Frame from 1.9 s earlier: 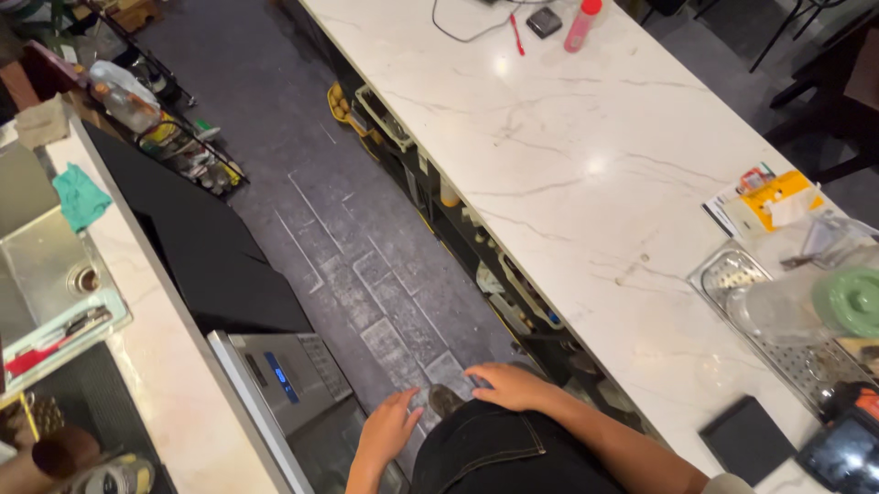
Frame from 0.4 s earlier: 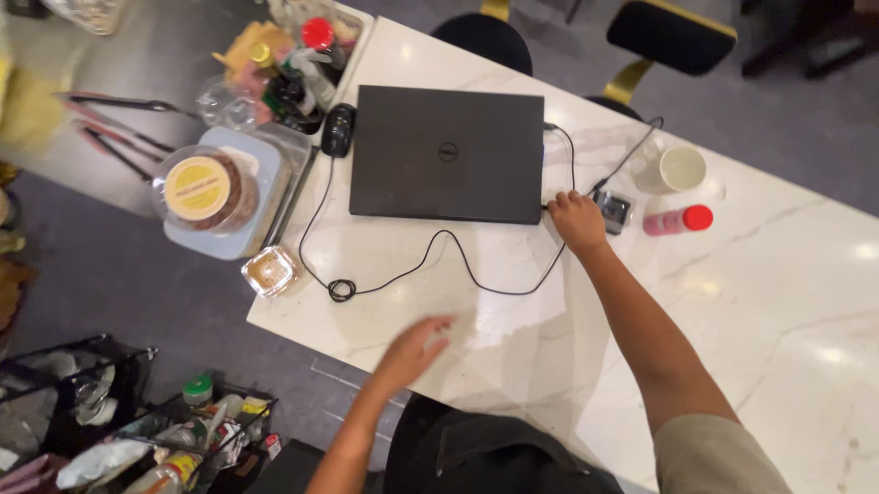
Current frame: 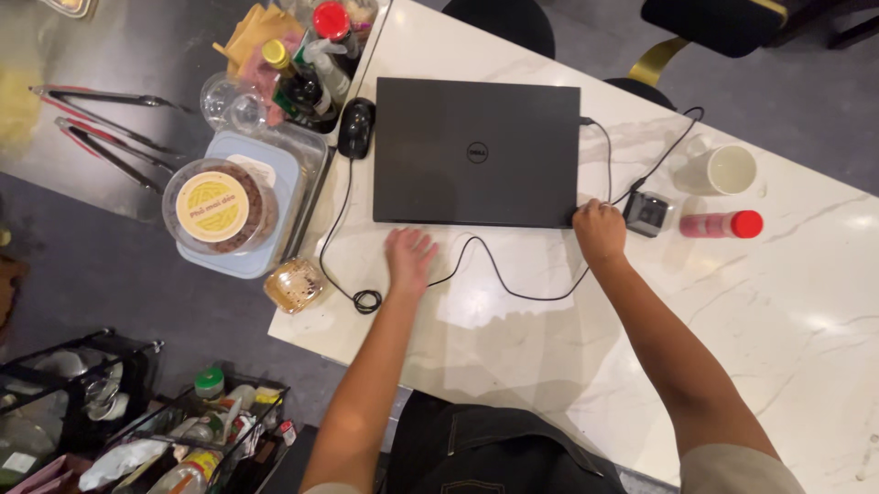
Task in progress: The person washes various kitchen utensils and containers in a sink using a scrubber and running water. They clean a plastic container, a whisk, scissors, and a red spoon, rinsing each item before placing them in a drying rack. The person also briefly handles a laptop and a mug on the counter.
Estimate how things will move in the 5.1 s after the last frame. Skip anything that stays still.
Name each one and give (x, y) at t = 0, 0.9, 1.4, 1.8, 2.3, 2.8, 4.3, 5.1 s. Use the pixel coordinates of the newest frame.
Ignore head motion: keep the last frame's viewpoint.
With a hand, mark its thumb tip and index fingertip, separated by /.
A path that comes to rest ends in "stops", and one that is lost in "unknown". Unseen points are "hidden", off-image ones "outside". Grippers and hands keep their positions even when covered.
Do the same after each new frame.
black Dell laptop: (477, 152) (467, 150) (460, 126) stops
thin black mouse cable: (474, 237) (474, 237) (474, 237) (463, 242) (432, 152) (388, 208) stops
small black action camera: (647, 213) (647, 213) (647, 213) (647, 213) (647, 213) (654, 222) (590, 205) (590, 205)
left hand: (408, 231)/(400, 225) (403, 205)/(405, 200) (420, 217)/(416, 205) (451, 267)/(437, 268) (363, 157)/(329, 119) (475, 279)/(467, 266) (522, 421)/(517, 396) (536, 462)/(523, 438)
right hand: (590, 217)/(590, 217) (537, 214)/(566, 199) (559, 240)/(581, 221) (556, 278)/(584, 255) (432, 193)/(432, 158) (625, 230)/(664, 219) (667, 243)/(726, 245) (649, 245)/(704, 223)

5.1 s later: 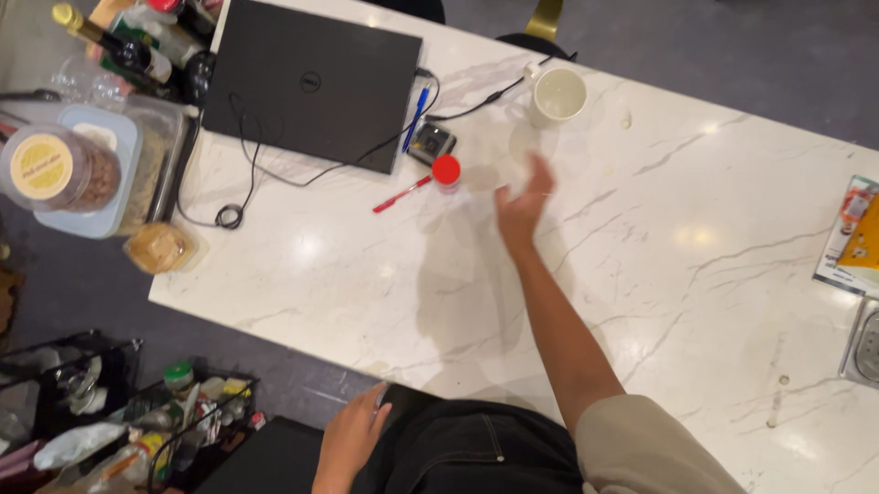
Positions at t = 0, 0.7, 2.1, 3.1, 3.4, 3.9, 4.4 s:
cream mug: (556, 96) (562, 170) outside outside outside outside outside
left hand: (387, 403)/(381, 382) (393, 383)/(394, 360) outside outside outside outside outside
right hand: (503, 181)/(540, 147) (530, 186)/(592, 161) outside outside outside outside outside

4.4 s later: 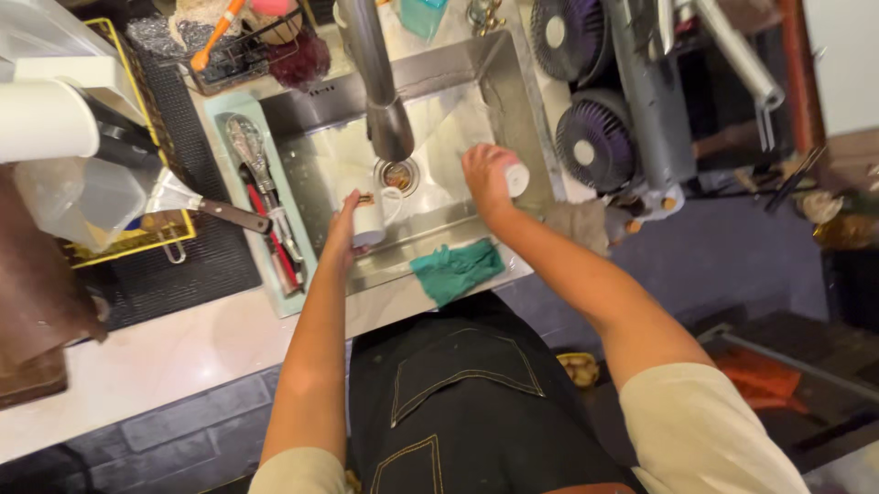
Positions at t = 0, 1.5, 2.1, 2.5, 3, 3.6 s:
cream mug: (507, 176) (456, 184) stops
white mug with logo: (368, 217) (372, 216) (402, 243) (411, 237) (427, 242) (441, 248)
dark red scrubber: (298, 60) (350, 121) (391, 178) (432, 235) hidden hidden
left hand: (357, 191)/(359, 200) (384, 225)/(355, 203) (387, 230)/(378, 213) (374, 228)/(387, 215) (398, 235)/(397, 212) (413, 235)/(409, 214)
right hand: (482, 164)/(481, 141) (353, 119)/(343, 110) (410, 248)/(393, 244) (463, 242)/(430, 237) (437, 240)/(418, 233) (464, 255)/(446, 246)

